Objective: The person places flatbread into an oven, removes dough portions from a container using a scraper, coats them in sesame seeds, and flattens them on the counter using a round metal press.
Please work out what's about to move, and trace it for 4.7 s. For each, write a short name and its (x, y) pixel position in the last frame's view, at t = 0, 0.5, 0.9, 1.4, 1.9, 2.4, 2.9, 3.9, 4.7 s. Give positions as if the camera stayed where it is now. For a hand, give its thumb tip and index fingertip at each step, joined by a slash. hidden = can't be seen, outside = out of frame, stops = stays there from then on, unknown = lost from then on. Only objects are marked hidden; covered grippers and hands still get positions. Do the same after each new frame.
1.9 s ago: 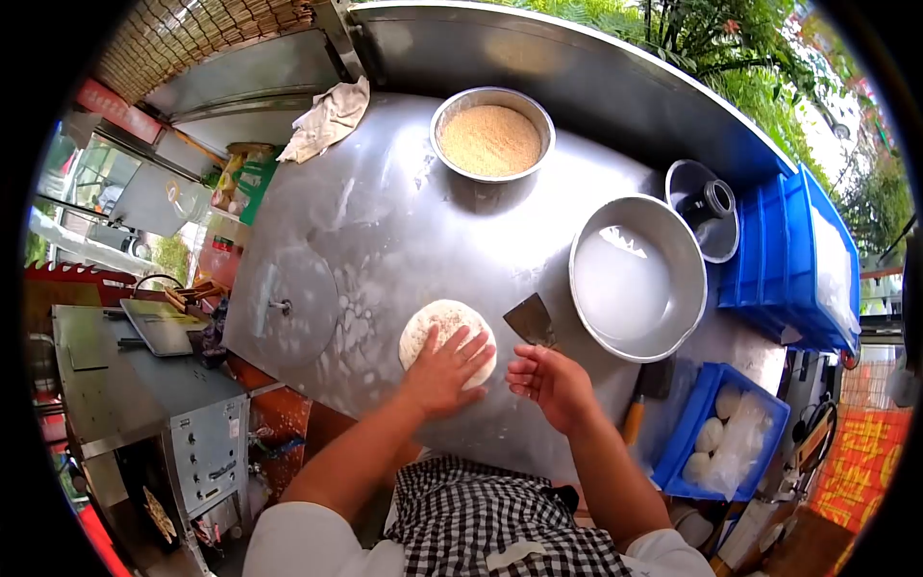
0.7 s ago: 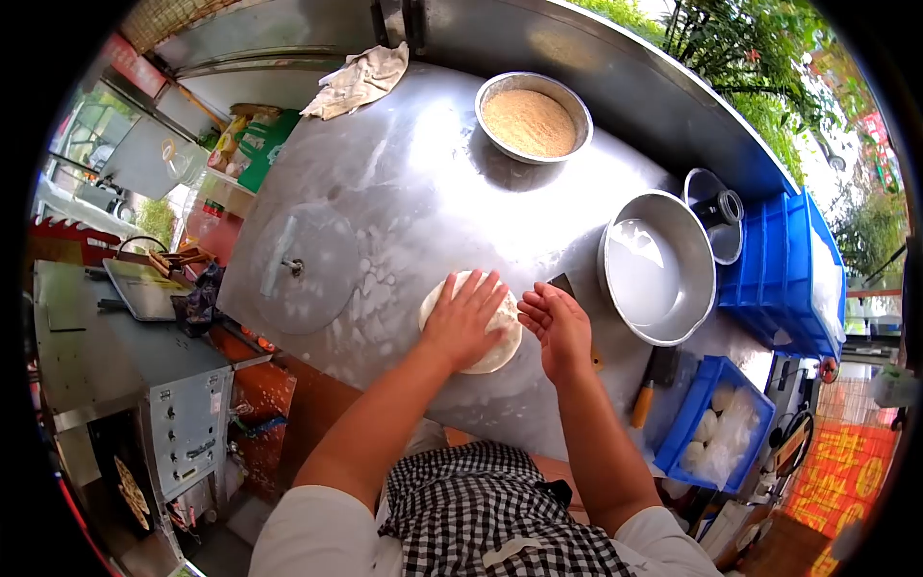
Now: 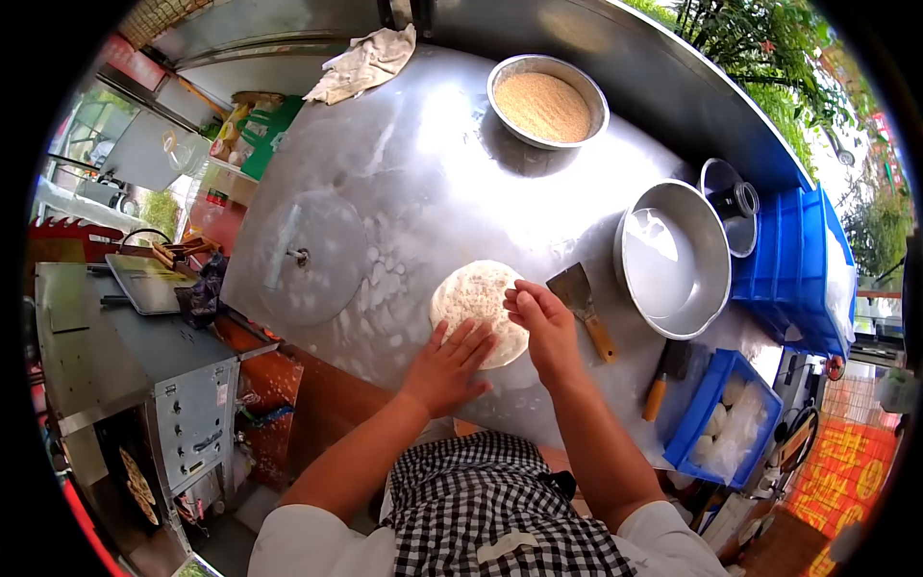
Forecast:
left hand: (488, 384)/(491, 334) (462, 356)/(452, 307) (414, 373)/(413, 344) (465, 369)/(452, 316) (512, 390)/(517, 338) (535, 363)/(546, 313) (521, 318)/(518, 268) (417, 340)/(398, 302) (407, 333)/(391, 302)
right hand: (520, 295)/(512, 287) (464, 335)/(469, 291) (433, 325)/(437, 281) (482, 343)/(489, 302) (542, 334)/(552, 300) (573, 334)/(581, 304) (571, 318)/(559, 300) (648, 274)/(658, 264) (501, 304)/(501, 288)

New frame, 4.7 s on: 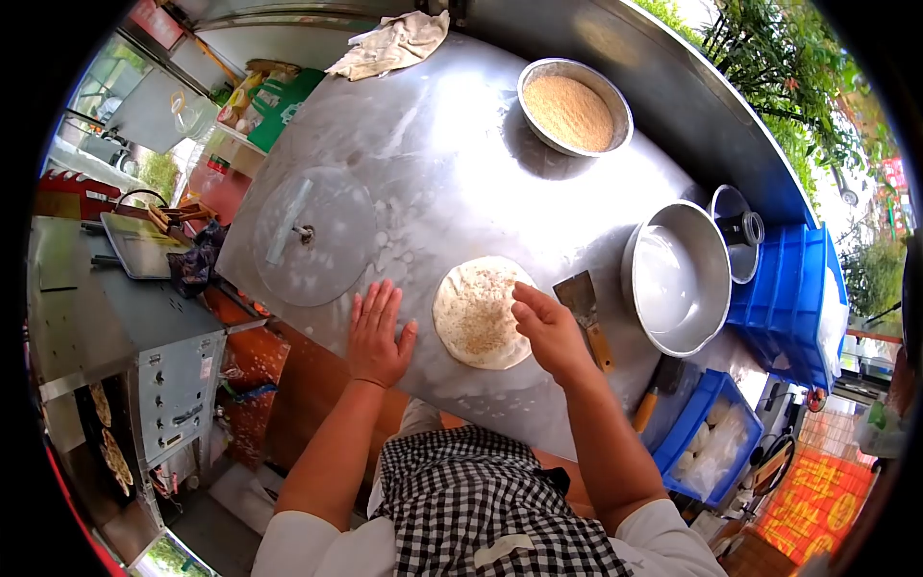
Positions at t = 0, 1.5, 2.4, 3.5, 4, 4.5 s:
round metal press with handle: (312, 235) (351, 257) (492, 315) stops
metal scraper with wooden handle: (584, 314) (618, 335) stops
left hand: (410, 324)/(397, 290) (333, 264)/(317, 258) (446, 295)/(443, 274) (482, 304)/(464, 257) (486, 326)/(469, 268) (490, 331)/(465, 268)
right hand: (511, 304)/(511, 288) (613, 358)/(623, 339) (551, 333)/(563, 301) (496, 295)/(515, 252) (499, 296)/(519, 255) (504, 295)/(521, 255)

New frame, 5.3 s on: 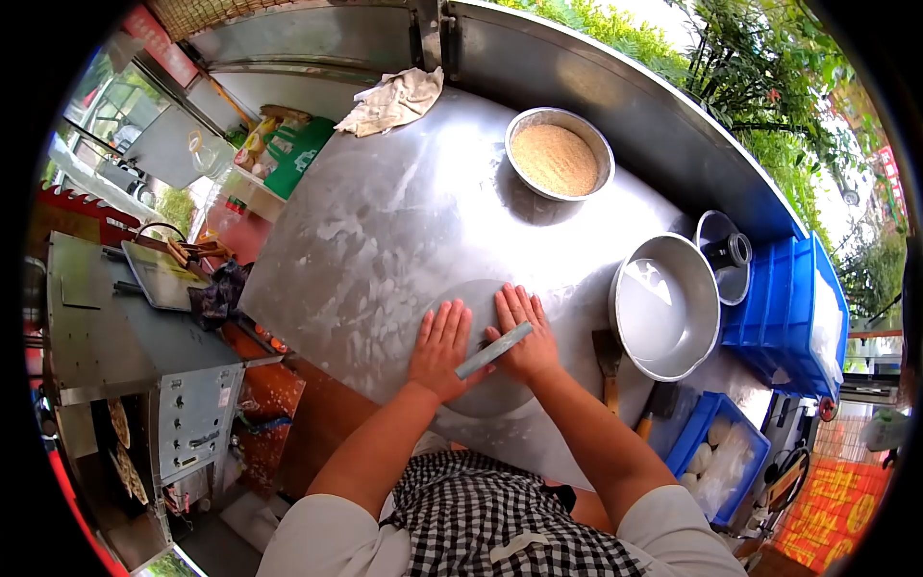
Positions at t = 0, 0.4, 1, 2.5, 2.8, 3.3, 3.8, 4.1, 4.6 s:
round metal press with handle: (485, 348) (487, 346) (487, 349) (349, 262) (335, 282) stops
left hand: (489, 367)/(463, 310) (490, 363)/(464, 308) (490, 364)/(467, 310) (348, 243)/(335, 226) (327, 262)/(315, 250) (468, 386)/(467, 349) (461, 351)/(447, 312) (457, 357)/(444, 316) (409, 390)/(387, 357)
right hand: (491, 331)/(503, 293) (490, 331)/(501, 291) (499, 330)/(506, 297) (550, 363)/(563, 343) (541, 362)/(553, 350) (539, 381)/(555, 364) (536, 358)/(553, 344) (531, 350)/(548, 341) (535, 347)/(550, 340)

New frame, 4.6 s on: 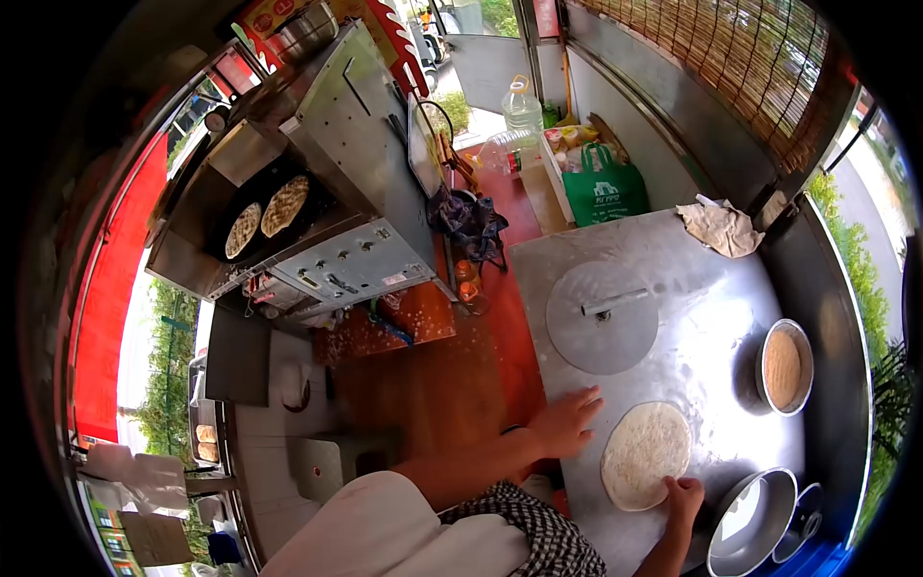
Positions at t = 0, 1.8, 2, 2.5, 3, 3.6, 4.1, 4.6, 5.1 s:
round sesame flatbread dough: (646, 456) (580, 457) (570, 450) (461, 384) (254, 299) (215, 215) (228, 212) stops
left hand: (590, 434)/(600, 400) (596, 463)/(608, 450) (591, 447)/(606, 436) (471, 383)/(488, 364) (219, 277)/(226, 266) (208, 194)/(208, 195) (219, 197)/(220, 196) stops
right hand: (668, 479)/(679, 484) (550, 510)/(559, 496) (545, 520)/(553, 497) (445, 500)/(456, 473) (375, 401)/(389, 390) (322, 279)/(330, 273) (273, 264)/(280, 260) (246, 246)/(253, 243) (247, 235)/(253, 232)

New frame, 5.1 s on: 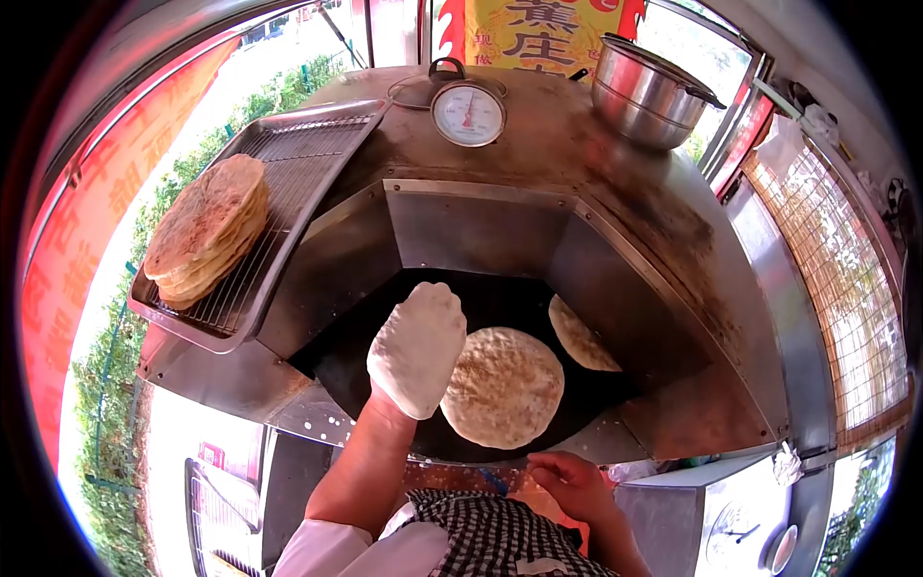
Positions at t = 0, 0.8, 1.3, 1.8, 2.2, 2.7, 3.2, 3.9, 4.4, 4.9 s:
round sesame flatbread dough: (418, 349) (448, 357) (433, 353) (374, 361) (388, 368) (401, 372) (415, 375) (428, 378) (439, 380) (453, 380)
left hand: (434, 341)/(437, 335) (462, 339)/(462, 332) (461, 349)/(466, 331) (408, 362)/(408, 340) (443, 367)/(444, 334) (444, 356)/(431, 320) (437, 357)/(412, 319) (464, 356)/(438, 321) (457, 364)/(434, 323) (452, 373)/(429, 330)
right hand: (534, 473)/(532, 458) (544, 467)/(540, 452) (548, 470)/(542, 456) (555, 473)/(550, 460) (555, 474)/(550, 463) (548, 477)/(543, 467) (534, 481)/(529, 470) (529, 484)/(525, 472) (525, 485)/(521, 472) (517, 484)/(512, 471)

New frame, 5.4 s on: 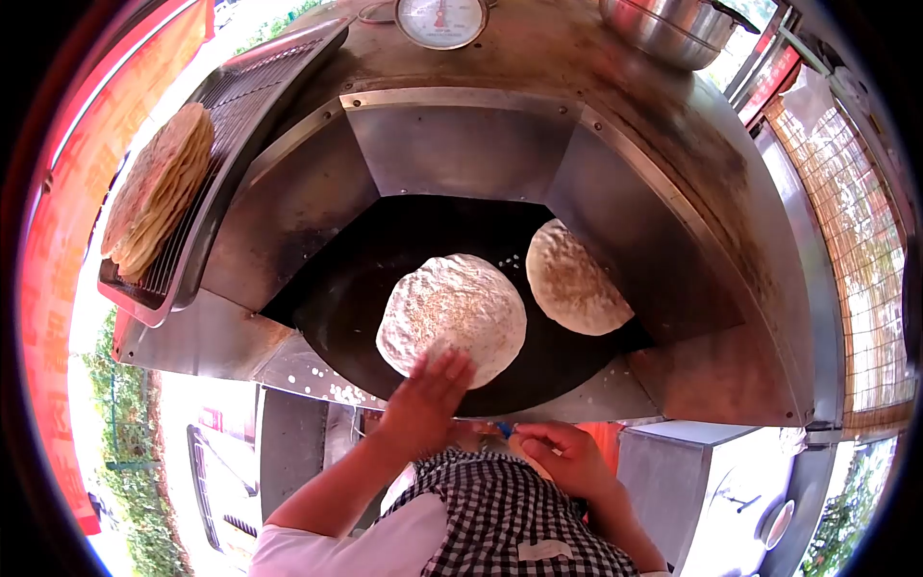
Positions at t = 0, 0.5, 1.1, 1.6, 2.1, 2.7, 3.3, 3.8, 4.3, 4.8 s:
left hand: (473, 420)/(468, 359) (442, 395)/(414, 340) (444, 372)/(427, 318) (459, 326)/(443, 274) (452, 377)/(449, 319) (536, 422)/(555, 364) (574, 392)/(589, 334) (540, 353)/(535, 295) (525, 308)/(507, 256) (510, 332)/(500, 276)
right hand: (524, 445)/(519, 429) (524, 445)/(519, 428) (523, 452)/(517, 435) (527, 453)/(522, 436) (536, 450)/(531, 434) (544, 447)/(539, 431) (556, 447)/(552, 433) (557, 443)/(551, 428) stops

